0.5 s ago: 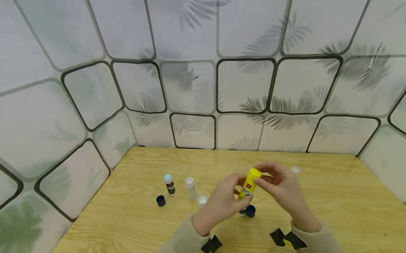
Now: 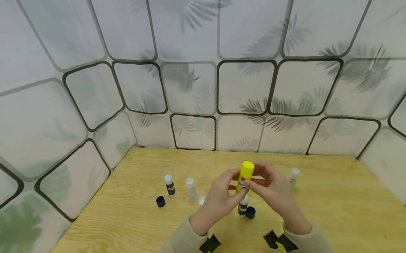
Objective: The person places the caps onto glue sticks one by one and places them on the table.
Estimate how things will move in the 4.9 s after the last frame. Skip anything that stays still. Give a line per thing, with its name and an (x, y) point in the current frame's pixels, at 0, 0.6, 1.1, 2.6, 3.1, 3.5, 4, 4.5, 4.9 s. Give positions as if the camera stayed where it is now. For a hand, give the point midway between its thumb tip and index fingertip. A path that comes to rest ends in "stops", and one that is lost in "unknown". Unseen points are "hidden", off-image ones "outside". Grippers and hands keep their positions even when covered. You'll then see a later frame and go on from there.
yellow glue stick: (245, 177) (243, 173) (257, 170) (272, 177) stops
left hand: (247, 180) (244, 176) (244, 179) (245, 189) stops
right hand: (246, 173) (242, 168) (258, 162) (272, 170) (271, 170) (270, 170) (271, 170) (271, 167) (272, 163)

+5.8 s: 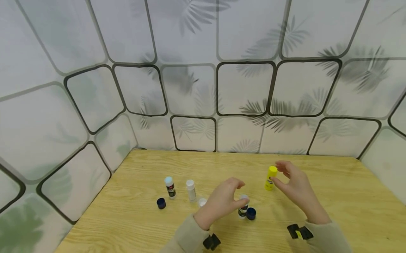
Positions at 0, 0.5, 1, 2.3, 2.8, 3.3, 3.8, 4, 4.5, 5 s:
dark blue glue stick: (243, 208) (243, 207) (243, 206) (241, 197) (239, 186) (233, 179) stops
left hand: (247, 192) (247, 201) (246, 210) (244, 199) (242, 187) (235, 179) stops
right hand: (273, 171) (271, 172) (270, 173) (269, 173) (266, 174) (253, 187) (246, 209) (247, 213) (249, 215) (250, 216)

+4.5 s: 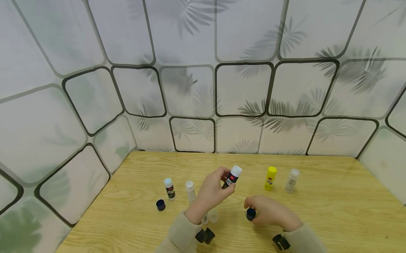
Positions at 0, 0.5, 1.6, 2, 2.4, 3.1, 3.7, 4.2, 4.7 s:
dark blue cap: (251, 214) (251, 215) (250, 213) (250, 200) (250, 182) (249, 169) (254, 170) stops
right hand: (249, 215) (250, 216) (249, 214) (248, 200) (250, 183) (252, 168) (253, 168) (252, 169) (251, 172)

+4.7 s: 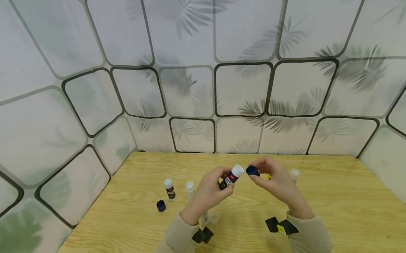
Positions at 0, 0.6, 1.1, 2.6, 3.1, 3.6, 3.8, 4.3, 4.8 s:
dark blue cap: (252, 171) (251, 173) (251, 174) (246, 176) (247, 174) (241, 167) (240, 168) (238, 169) (244, 165)
right hand: (250, 173) (249, 175) (251, 174) (246, 175) (245, 172) (243, 166) (241, 167) (236, 169) (243, 166)

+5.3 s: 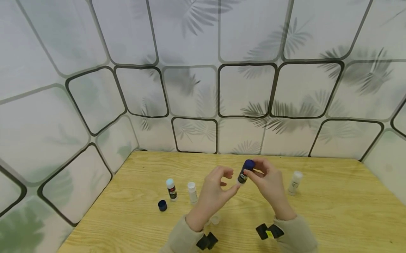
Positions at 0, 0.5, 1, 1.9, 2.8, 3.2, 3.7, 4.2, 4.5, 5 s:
dark blue glue stick: (244, 175) (247, 179) (249, 183) stops
dark blue cap: (249, 165) (250, 170) stops
white glue stick: (206, 218) (206, 218) (206, 218) (206, 218) (206, 218) (206, 218) (205, 213) (205, 213) (206, 208) (207, 194)
left hand: (237, 179) (238, 180) (239, 181) (240, 181) (214, 192) (210, 200) (206, 214) (206, 214) (207, 209) (209, 197)
right hand: (247, 166) (248, 170) (250, 174) (249, 172) (252, 167) stops

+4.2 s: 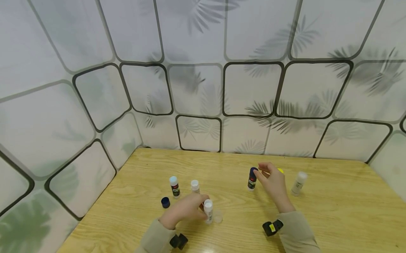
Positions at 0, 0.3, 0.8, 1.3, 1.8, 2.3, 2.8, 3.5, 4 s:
white glue stick: (209, 212) (209, 206) (211, 192) (219, 178) (219, 175) (219, 177) (219, 177) stops
clear plastic cap: (218, 217) (218, 217) (218, 217) (218, 217) (218, 217) (218, 217) (217, 215) (223, 208) (237, 187)
left hand: (209, 213) (210, 208) (213, 196) (220, 181) (217, 178) (217, 178) (218, 179) stops
right hand: (256, 168) (256, 167) (257, 167) (257, 165) (235, 177) (215, 202) (215, 216) (220, 208) (234, 187)

